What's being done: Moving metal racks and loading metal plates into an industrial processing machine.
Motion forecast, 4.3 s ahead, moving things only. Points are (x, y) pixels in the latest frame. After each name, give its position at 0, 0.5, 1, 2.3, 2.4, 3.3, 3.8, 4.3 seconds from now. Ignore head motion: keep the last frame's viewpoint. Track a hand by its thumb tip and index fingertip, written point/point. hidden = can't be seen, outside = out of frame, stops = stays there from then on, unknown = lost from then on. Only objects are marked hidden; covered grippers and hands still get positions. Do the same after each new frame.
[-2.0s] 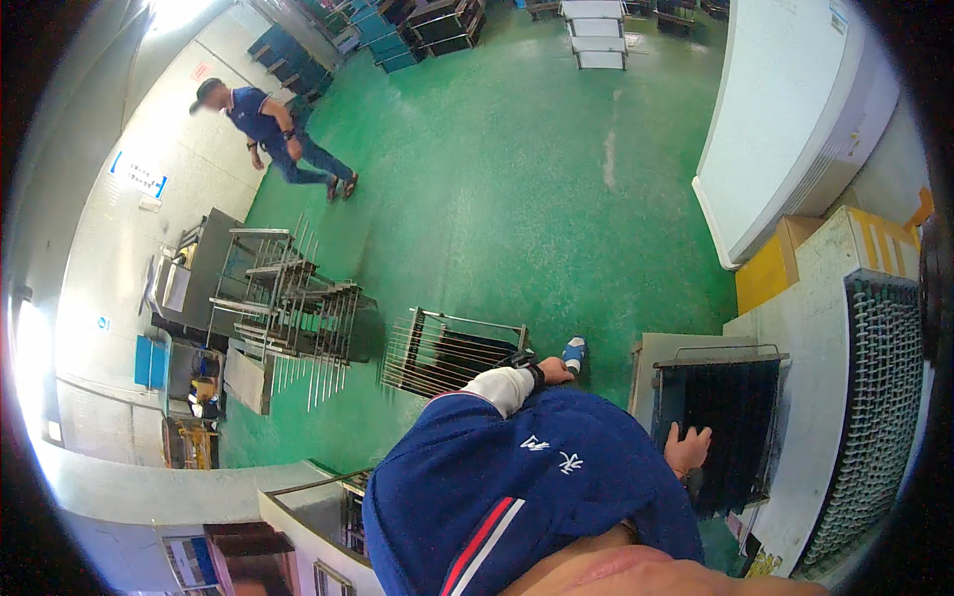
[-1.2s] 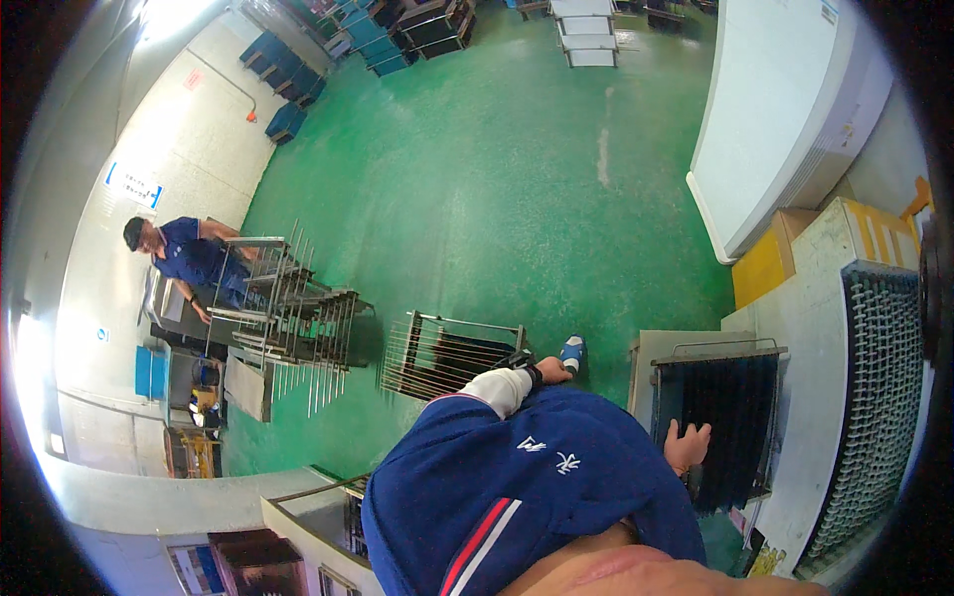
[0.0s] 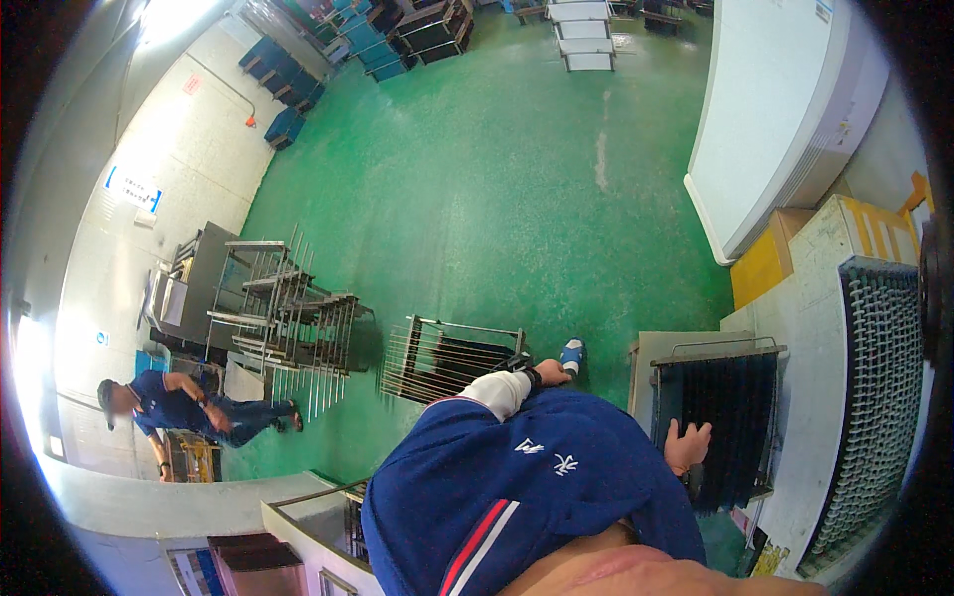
left hand: (571, 379)/(561, 380) (571, 380)/(561, 381) (571, 379)/(561, 381) (581, 373)/(574, 370) (582, 374)/(576, 370) (578, 381)/(574, 372) (593, 380)/(586, 377) (561, 349)/(556, 353)

